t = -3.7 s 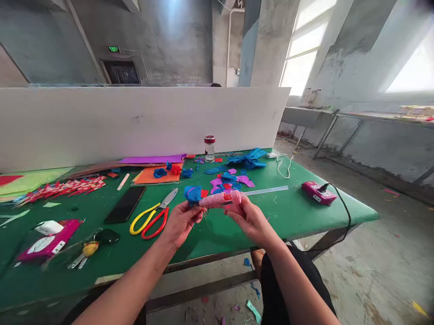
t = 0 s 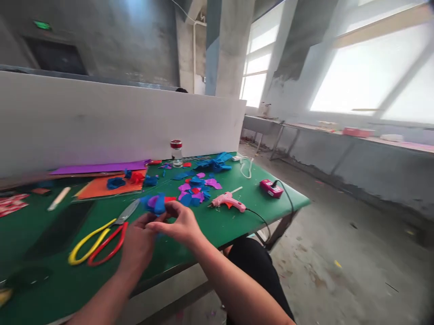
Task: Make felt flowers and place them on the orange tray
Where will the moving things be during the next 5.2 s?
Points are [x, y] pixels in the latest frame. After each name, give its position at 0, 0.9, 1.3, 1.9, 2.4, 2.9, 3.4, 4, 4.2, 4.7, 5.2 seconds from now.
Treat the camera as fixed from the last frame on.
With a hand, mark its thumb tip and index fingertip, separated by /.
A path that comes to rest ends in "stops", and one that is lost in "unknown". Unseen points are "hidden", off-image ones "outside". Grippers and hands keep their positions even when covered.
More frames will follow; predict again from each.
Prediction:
blue and purple felt flower: [155, 204] [160, 208] [158, 207] [150, 206] [151, 207] [151, 206] [152, 207] [154, 207] [159, 208] stops
left hand: [172, 219]/[168, 215] [169, 221]/[170, 220] [168, 219]/[169, 220] [163, 218]/[162, 219] [163, 218]/[162, 220] [163, 219]/[164, 218] [164, 219]/[165, 218] [165, 219]/[165, 222] [168, 220]/[168, 223] [171, 221]/[173, 225] [169, 218]/[169, 221]
right hand: [146, 229]/[159, 210] [160, 219]/[161, 219] [161, 218]/[160, 217] [182, 200]/[179, 214] [178, 204]/[172, 209] [170, 216]/[160, 212] [169, 218]/[158, 214] [185, 200]/[185, 214] [172, 210]/[170, 215] [165, 220]/[165, 221] [163, 221]/[164, 218]

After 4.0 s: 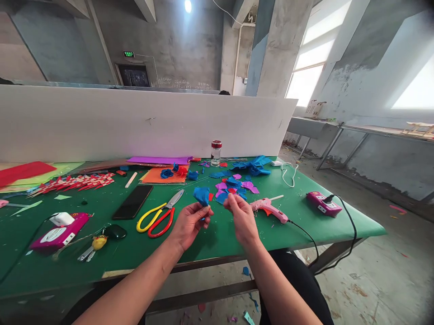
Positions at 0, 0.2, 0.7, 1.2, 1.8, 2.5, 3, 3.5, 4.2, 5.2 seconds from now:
blue and purple felt flower: [201, 196] [205, 197] [209, 199] [206, 197] [213, 197] [216, 196] [208, 230] [203, 230] [210, 222] [201, 251]
left hand: [211, 208]/[209, 210] [213, 209]/[212, 212] [216, 211]/[216, 215] [214, 208]/[212, 211] [219, 213]/[219, 217] [218, 214]/[217, 217] [200, 214]/[203, 215] [195, 207]/[192, 225] [197, 213]/[193, 226] [201, 235]/[202, 240]
right hand: [230, 194]/[228, 208] [217, 201]/[213, 205] [211, 208]/[209, 210] [208, 209]/[207, 207] [212, 209]/[216, 212] [214, 208]/[216, 216] [218, 232]/[216, 238] [212, 229]/[206, 241] [214, 222]/[212, 233] [208, 254]/[216, 264]

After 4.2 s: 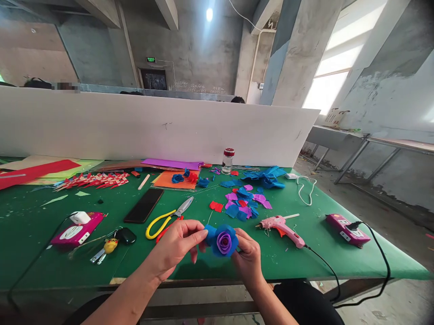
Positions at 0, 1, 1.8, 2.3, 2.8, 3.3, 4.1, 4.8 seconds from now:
blue and purple felt flower: [223, 241] [212, 274] [229, 261] [223, 259] [236, 222] [227, 231] [233, 220] [228, 215]
left hand: [211, 232]/[206, 245] [215, 259]/[214, 262] [209, 226]/[206, 248] [217, 238]/[211, 247] [212, 219]/[208, 232] [218, 228]/[214, 242] [223, 229]/[220, 240] [229, 239]/[228, 252]
right hand: [227, 240]/[223, 252] [220, 279]/[227, 289] [225, 261]/[238, 274] [219, 261]/[235, 274] [233, 230]/[233, 244] [235, 237]/[231, 250] [230, 230]/[225, 236] [225, 232]/[225, 238]

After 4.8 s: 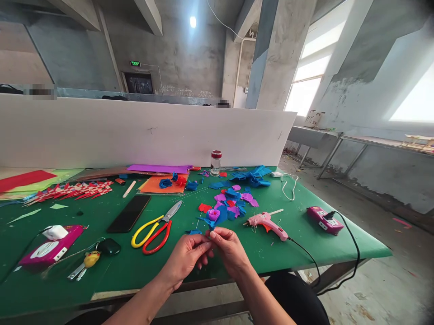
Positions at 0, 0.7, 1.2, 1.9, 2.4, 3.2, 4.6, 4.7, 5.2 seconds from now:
blue and purple felt flower: [214, 217] [214, 221] [214, 241] [186, 306] [196, 299] [230, 297] [221, 225] stops
red and yellow scissors: [159, 225] [159, 225] [159, 225] [159, 225] [159, 225] [164, 226] [189, 241] [189, 241] [192, 243]
left hand: [215, 240]/[215, 253] [215, 247]/[216, 260] [209, 248]/[210, 254] [196, 269]/[189, 287] [194, 270]/[192, 275] [157, 236]/[159, 226] [186, 246]/[194, 239] [184, 250]/[195, 240] [188, 252]/[197, 247]
right hand: [211, 234]/[212, 240] [215, 238]/[208, 242] [208, 248]/[214, 262] [196, 291]/[190, 303] [203, 288]/[195, 299] [222, 306]/[224, 317] [218, 225]/[225, 235] stops

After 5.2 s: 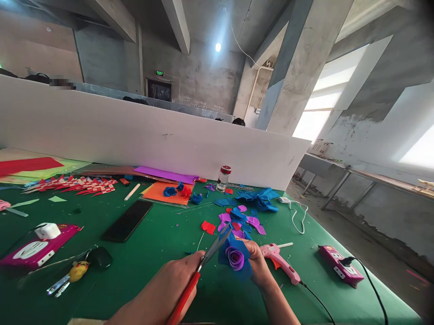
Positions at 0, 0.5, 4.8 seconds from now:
blue and purple felt flower: [235, 257] [235, 258] [226, 312]
right hand: [232, 258]/[240, 271] [232, 258]/[237, 270] [237, 296]/[227, 309]

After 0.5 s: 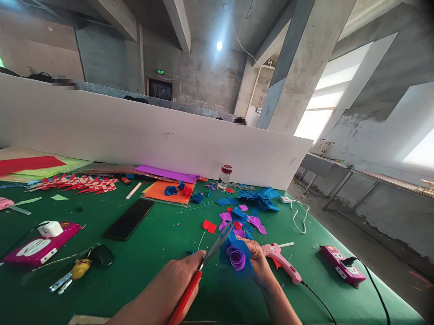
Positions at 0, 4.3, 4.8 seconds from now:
blue and purple felt flower: [237, 257] [227, 311] [228, 308]
right hand: [234, 257]/[239, 270] [239, 295]/[229, 308] [241, 292]/[231, 303]

